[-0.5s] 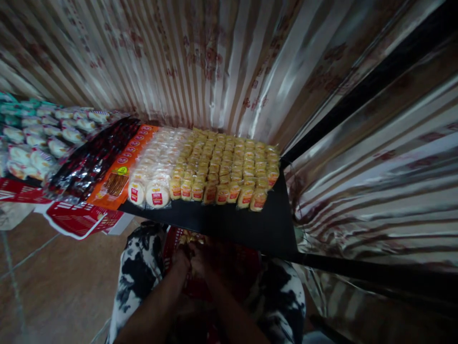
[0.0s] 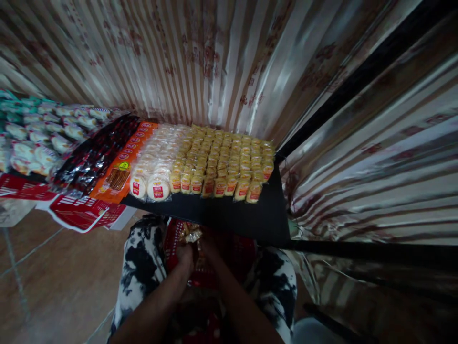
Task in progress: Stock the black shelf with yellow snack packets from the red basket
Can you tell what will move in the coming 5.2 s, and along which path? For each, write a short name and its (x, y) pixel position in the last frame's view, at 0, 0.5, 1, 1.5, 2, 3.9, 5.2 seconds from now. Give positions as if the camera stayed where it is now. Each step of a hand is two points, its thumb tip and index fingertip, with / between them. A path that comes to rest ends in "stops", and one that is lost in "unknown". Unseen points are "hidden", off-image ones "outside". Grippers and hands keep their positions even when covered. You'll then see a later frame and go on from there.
yellow snack packet with red label: hidden (203, 246) (205, 257) (224, 251) (255, 227) hidden hidden

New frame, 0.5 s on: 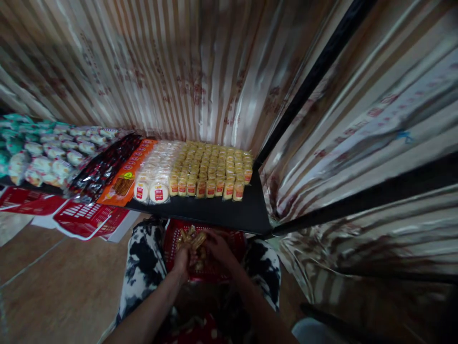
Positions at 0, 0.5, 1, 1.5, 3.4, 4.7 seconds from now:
yellow snack packet with red label: (199, 241) (201, 247) (216, 239) (238, 214) hidden hidden
right hand: (204, 242)/(201, 231) (211, 241)/(205, 233) (222, 238)/(218, 238) (245, 224)/(249, 209) (249, 188)/(250, 180) (256, 189)/(256, 182)

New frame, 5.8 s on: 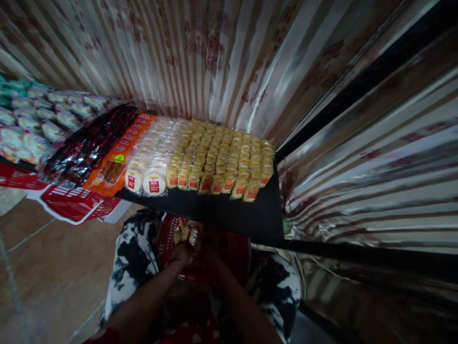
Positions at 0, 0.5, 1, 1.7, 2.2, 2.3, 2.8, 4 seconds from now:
yellow snack packet with red label: hidden hidden (202, 251) (217, 251) (237, 238) (243, 230) (275, 204) (277, 185)
left hand: (192, 248)/(191, 248) (194, 251)/(192, 252) (191, 253)/(197, 247) (203, 259)/(203, 244) (225, 234)/(223, 224) (235, 226)/(235, 214) (271, 202)/(282, 194) (272, 200)/(276, 197)

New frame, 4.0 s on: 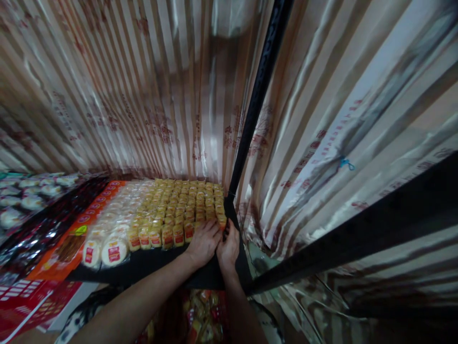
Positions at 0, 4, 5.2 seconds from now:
yellow snack packet with red label: hidden (171, 305) (214, 229)

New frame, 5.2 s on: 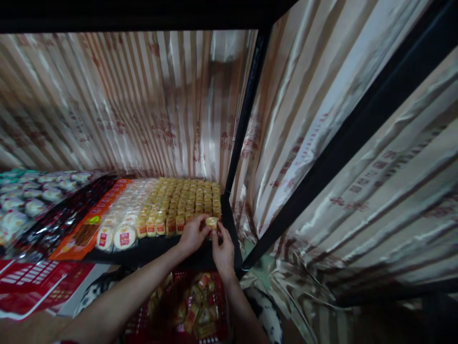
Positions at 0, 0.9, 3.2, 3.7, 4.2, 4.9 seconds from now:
right hand: (215, 232)/(216, 223) (222, 225)/(223, 219) unknown

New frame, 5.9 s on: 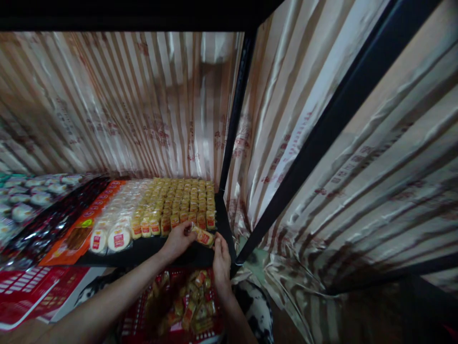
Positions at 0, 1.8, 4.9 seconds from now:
yellow snack packet with red label: (203, 236) hidden (211, 189)
left hand: (196, 233)/(197, 230) (217, 187)/(219, 186) (166, 283)/(170, 275)
right hand: (219, 239)/(216, 234) (219, 218)/(219, 214) unknown

